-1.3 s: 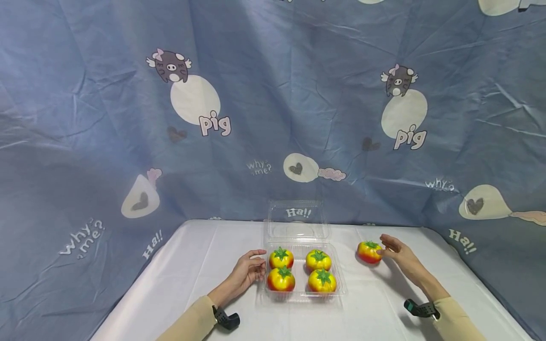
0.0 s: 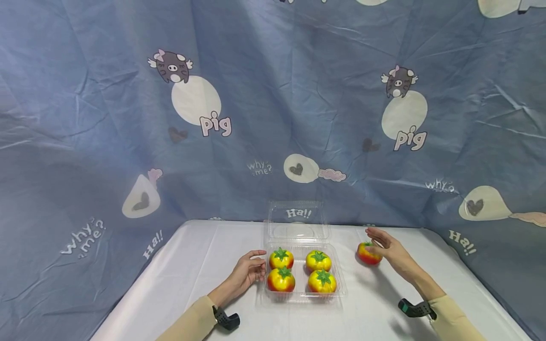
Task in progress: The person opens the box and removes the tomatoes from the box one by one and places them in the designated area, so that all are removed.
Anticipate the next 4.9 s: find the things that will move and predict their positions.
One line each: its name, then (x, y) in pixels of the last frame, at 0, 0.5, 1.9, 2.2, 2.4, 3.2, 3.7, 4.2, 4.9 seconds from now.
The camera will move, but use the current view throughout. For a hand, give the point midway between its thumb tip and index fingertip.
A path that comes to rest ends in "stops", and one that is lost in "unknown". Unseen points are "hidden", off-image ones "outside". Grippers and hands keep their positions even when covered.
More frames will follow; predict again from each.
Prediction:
right hand: (361, 238) (352, 242) (332, 263) (330, 265) (330, 267) (325, 271) (322, 273) (321, 277) (315, 279)

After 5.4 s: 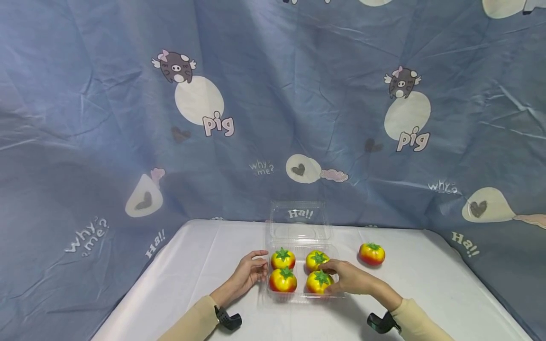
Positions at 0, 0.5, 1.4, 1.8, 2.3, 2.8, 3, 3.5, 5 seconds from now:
yellow-red tomato with green top: (320, 282) (320, 283) (319, 280) (318, 279) (320, 275) (319, 276) (319, 275) (319, 276) (327, 272)
right hand: (316, 279) (315, 282) (314, 278) (312, 276) (315, 272) (315, 272) (316, 271) (315, 271) (324, 268)

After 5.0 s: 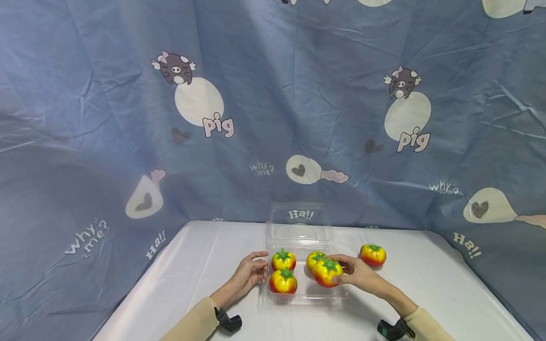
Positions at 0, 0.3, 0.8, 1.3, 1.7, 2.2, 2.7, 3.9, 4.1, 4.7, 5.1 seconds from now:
yellow-red tomato with green top: (328, 273) (331, 272) (337, 270) (342, 270) (347, 270) (353, 268) (361, 264) (390, 254) (391, 255) (397, 255) (400, 257)
right hand: (324, 269) (328, 268) (333, 266) (338, 267) (344, 265) (352, 264) (359, 260) (387, 251) (388, 252) (396, 253) (399, 254)

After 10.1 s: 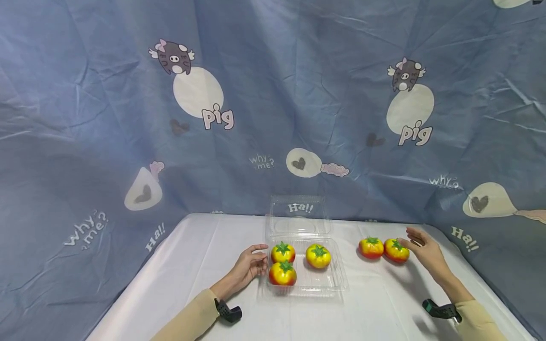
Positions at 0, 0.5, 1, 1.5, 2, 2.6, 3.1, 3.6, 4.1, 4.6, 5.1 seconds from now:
right hand: (397, 234) (379, 232) (366, 236) (354, 237) (344, 238) (334, 244) (325, 248) (319, 250) (315, 251) (314, 252) (312, 255)

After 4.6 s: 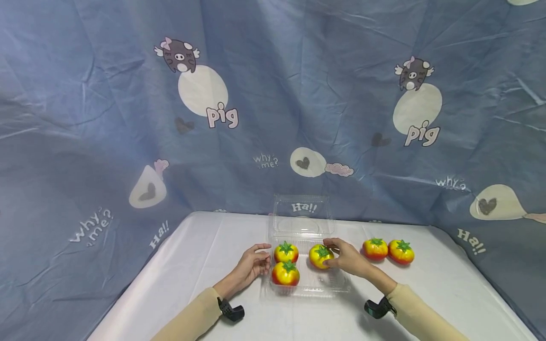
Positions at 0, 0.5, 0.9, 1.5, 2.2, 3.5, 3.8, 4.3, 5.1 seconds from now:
yellow-red tomato with green top: (322, 257) (319, 259) (317, 259) (316, 260) (316, 257) (322, 245) (324, 241) (329, 242) (341, 244)
right hand: (318, 252) (315, 255) (312, 255) (312, 258) (312, 255) (318, 242) (320, 239) (324, 239) (336, 241)

